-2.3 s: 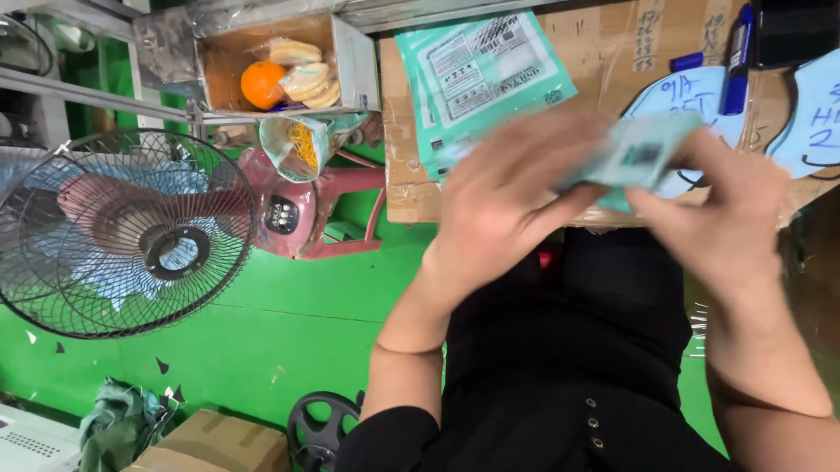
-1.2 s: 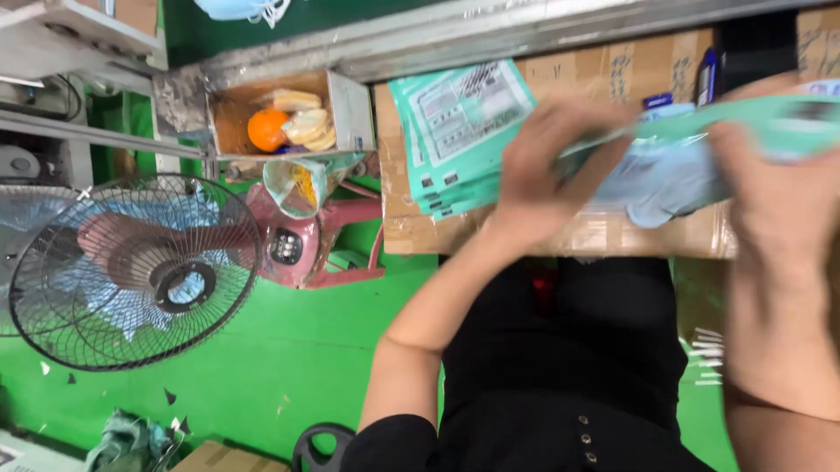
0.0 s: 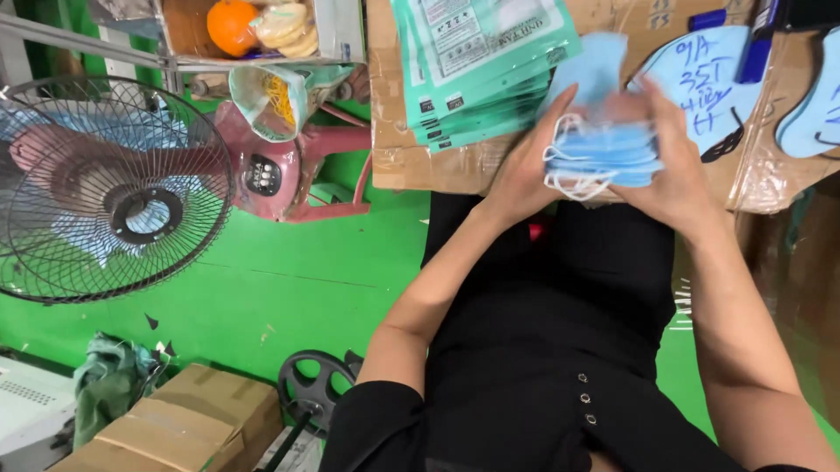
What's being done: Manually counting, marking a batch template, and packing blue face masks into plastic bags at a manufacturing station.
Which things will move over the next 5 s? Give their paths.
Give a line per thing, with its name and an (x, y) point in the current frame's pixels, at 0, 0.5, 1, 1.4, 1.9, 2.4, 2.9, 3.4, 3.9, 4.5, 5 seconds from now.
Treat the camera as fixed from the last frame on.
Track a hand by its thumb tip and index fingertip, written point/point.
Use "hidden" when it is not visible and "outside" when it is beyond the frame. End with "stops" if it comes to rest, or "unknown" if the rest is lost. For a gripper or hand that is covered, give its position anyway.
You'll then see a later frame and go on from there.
teal plastic mask bag: (486, 29) (486, 29) (486, 29) (486, 29) (486, 29) (438, 12) outside outside (566, 103) (627, 144) (700, 124)
stack of blue face masks: (601, 142) (589, 132) (684, 186) (590, 157) (586, 136) (533, 77) (570, 92) (544, 80) (572, 104) (618, 165) (674, 146)
left hand: (592, 172)/(570, 92) (563, 178)/(551, 120) (541, 146)/(545, 132) (579, 200)/(547, 106) (548, 165)/(518, 113) (478, 68)/(479, 44) (519, 129)/(519, 106) (501, 104)/(488, 79) (575, 210)/(588, 190) (529, 154)/(526, 130) (622, 102)/(624, 91)
right hand: (593, 182)/(659, 76) (601, 176)/(622, 133) (738, 174)/(742, 107) (587, 177)/(675, 76) (618, 140)/(622, 115) (559, 59)/(566, 27) (583, 67)/(603, 36) (574, 112)/(573, 77) (639, 118)/(658, 78) (721, 95)/(745, 74) (765, 65)/(779, 67)

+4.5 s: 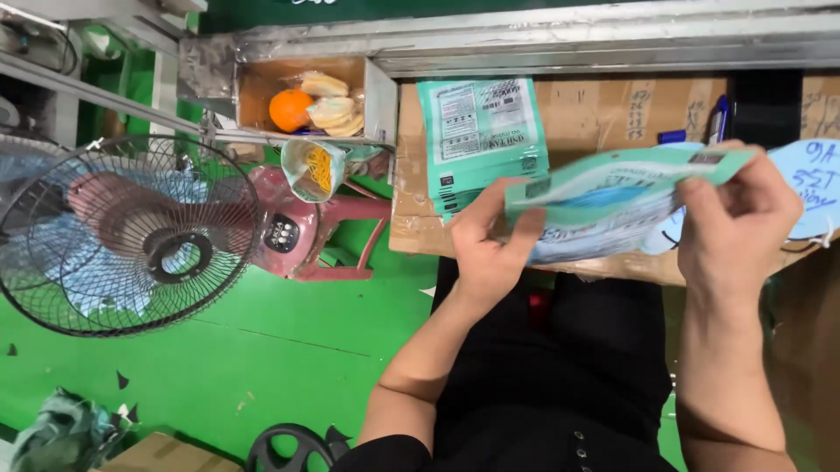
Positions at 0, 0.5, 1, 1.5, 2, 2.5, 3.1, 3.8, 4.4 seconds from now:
teal plastic mask bag: (617, 203) (677, 191) hidden hidden hidden hidden hidden hidden hidden
teal plastic mask bag: (486, 128) (486, 128) (486, 128) (486, 128) (486, 128) (486, 128) (484, 108) (526, 107) (484, 103)
stack of blue face masks: (610, 220) (654, 210) hidden hidden hidden hidden hidden hidden hidden
stack of blue face masks: hidden hidden outside (683, 208) (612, 206) (587, 221) (595, 155) (563, 176) (552, 156)
left hand: (540, 206)/(538, 188) (611, 173)/(612, 164) outside (628, 254)/(615, 136) (578, 220)/(574, 195) (570, 231)/(562, 194) (487, 145)/(491, 134) (545, 188)/(546, 178) (522, 178)/(512, 164)
right hand: (686, 173)/(702, 159) (717, 155)/(727, 157) outside (670, 226)/(684, 175) (620, 215)/(718, 148) (562, 240)/(635, 155) (626, 149)/(627, 136) (568, 150)/(589, 141) (568, 189)/(560, 171)

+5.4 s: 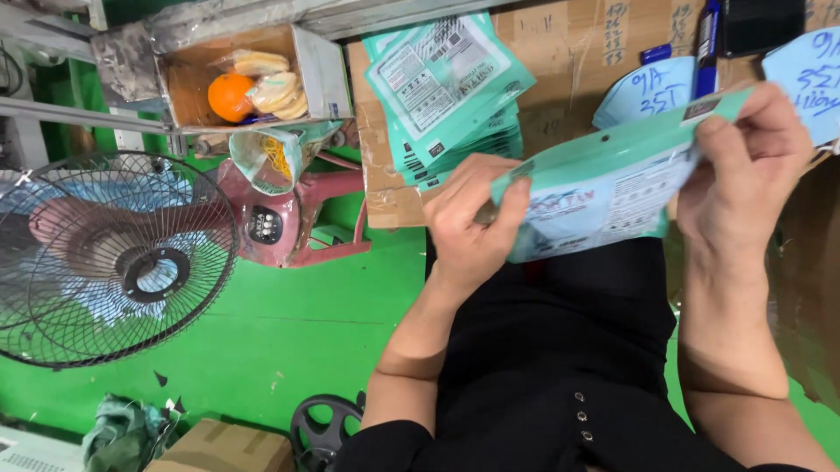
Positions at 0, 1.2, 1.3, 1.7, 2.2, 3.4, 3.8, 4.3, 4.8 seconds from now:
teal plastic mask bag: (446, 79) (446, 79) (446, 79) (446, 79) (446, 79) (407, 98) (476, 96) (473, 118) (490, 150)
stack of blue face masks: hidden hidden outside (632, 183) (554, 183) (497, 136) (534, 139) (545, 123) (514, 144)
right hand: (700, 127)/(707, 125) (811, 31)/outside (786, 54)/outside (605, 194)/(607, 147) (546, 215)/(575, 134) (510, 120)/(509, 105) (545, 117)/(556, 106) (557, 133)/(576, 109) (552, 154)/(570, 125)

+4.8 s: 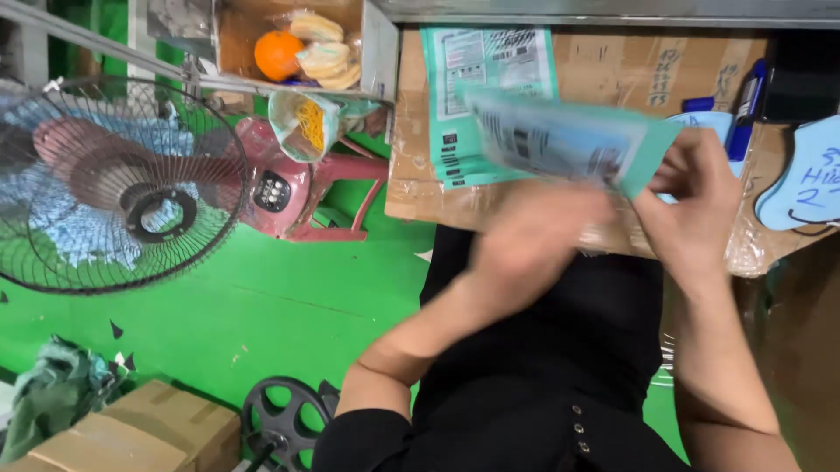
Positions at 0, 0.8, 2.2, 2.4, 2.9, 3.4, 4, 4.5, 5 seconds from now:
teal plastic mask bag: (571, 142) (621, 189) hidden hidden hidden hidden hidden hidden hidden
teal plastic mask bag: (492, 68) (492, 68) (492, 68) (492, 68) (492, 68) (492, 68) (479, 78) (475, 105) (555, 114)
stack of blue face masks: (577, 147) (605, 211) hidden hidden hidden hidden hidden hidden hidden
stack of blue face masks: hidden hidden (626, 192) (623, 191) (585, 194) (588, 199) (588, 138) (547, 164) (573, 177)
left hand: (595, 234)/(611, 220) (560, 175)/(560, 165) (601, 241)/(581, 142) (591, 227)/(575, 140) (573, 218)/(553, 162) (577, 231)/(558, 169) (485, 125)/(490, 116) (498, 150)/(505, 125) (537, 166)/(540, 159)
right hand: (615, 164)/(639, 139) (683, 151)/(687, 154) (619, 219)/(647, 150) (608, 214)/(639, 152) (588, 254)/(646, 154) (572, 231)/(626, 155) (623, 131)/(625, 104) (565, 144)/(564, 114) (581, 165)/(600, 155)

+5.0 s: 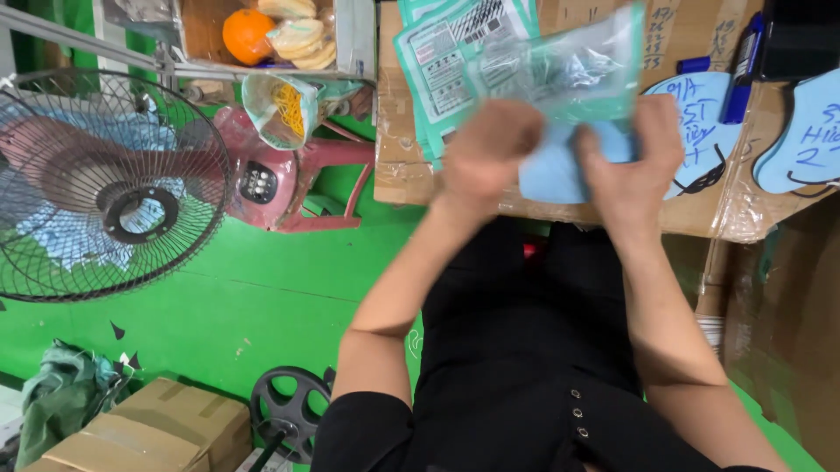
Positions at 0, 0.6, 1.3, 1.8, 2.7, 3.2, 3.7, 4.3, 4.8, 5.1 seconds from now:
teal plastic mask bag: (562, 76) (545, 87) (616, 170) (654, 162) (832, 55) hidden hidden hidden hidden hidden
stack of blue face masks: (575, 147) (597, 143) (595, 184) (626, 186) (808, 81) hidden hidden hidden hidden hidden
stack of blue face masks: hidden hidden hidden hidden hidden (808, 34) (599, 171) (589, 178) (622, 143) (577, 119)
left hand: (538, 138)/(541, 129) (554, 147)/(549, 131) (616, 172)/(623, 128) (549, 174)/(551, 146) (756, 27)/outside (705, 77)/(773, 29) (583, 211)/(553, 120) (569, 207)/(538, 126) (526, 173)/(522, 140) (483, 110)/(492, 96)
right hand: (584, 134)/(604, 121) (614, 134)/(654, 94) (663, 195)/(693, 162) (732, 161)/(744, 140) outside (812, 103)/outside (606, 188)/(629, 145) (566, 200)/(648, 116) (639, 159)/(661, 130) (615, 103)/(621, 61)

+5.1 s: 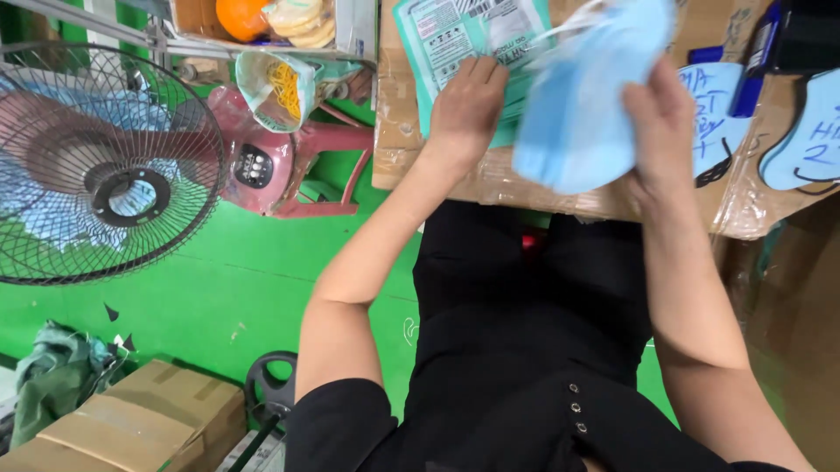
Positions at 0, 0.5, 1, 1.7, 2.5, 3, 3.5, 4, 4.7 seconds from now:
teal plastic mask bag: (475, 46) (515, 37) (524, 52) (601, 74) (660, 171) (663, 174) outside hidden hidden
teal plastic mask bag: hidden hidden hidden (559, 63) (559, 63) (559, 63) (559, 63) (559, 63) (500, 66)
stack of blue face masks: (591, 102) (550, 131) (568, 120) (603, 77) (651, 190) (656, 197) hidden hidden hidden
stack of blue face masks: hidden hidden hidden hidden hidden hidden hidden (762, 209) (699, 168)
left hand: (493, 92)/(502, 77) (492, 75)/(490, 60) (532, 118)/(511, 74) (608, 243)/(620, 217) (572, 137)/(563, 131) (638, 160)/(635, 143) (820, 24)/outside (657, 184)/(717, 154) (477, 54)/outside
right hand: (631, 85)/(638, 42) (560, 107)/(576, 93) (600, 86)/(634, 56) (647, 122)/(660, 99) (780, 123)/(773, 142) (709, 156)/(721, 155) outside (716, 186)/(737, 142) (682, 170)/(721, 154)

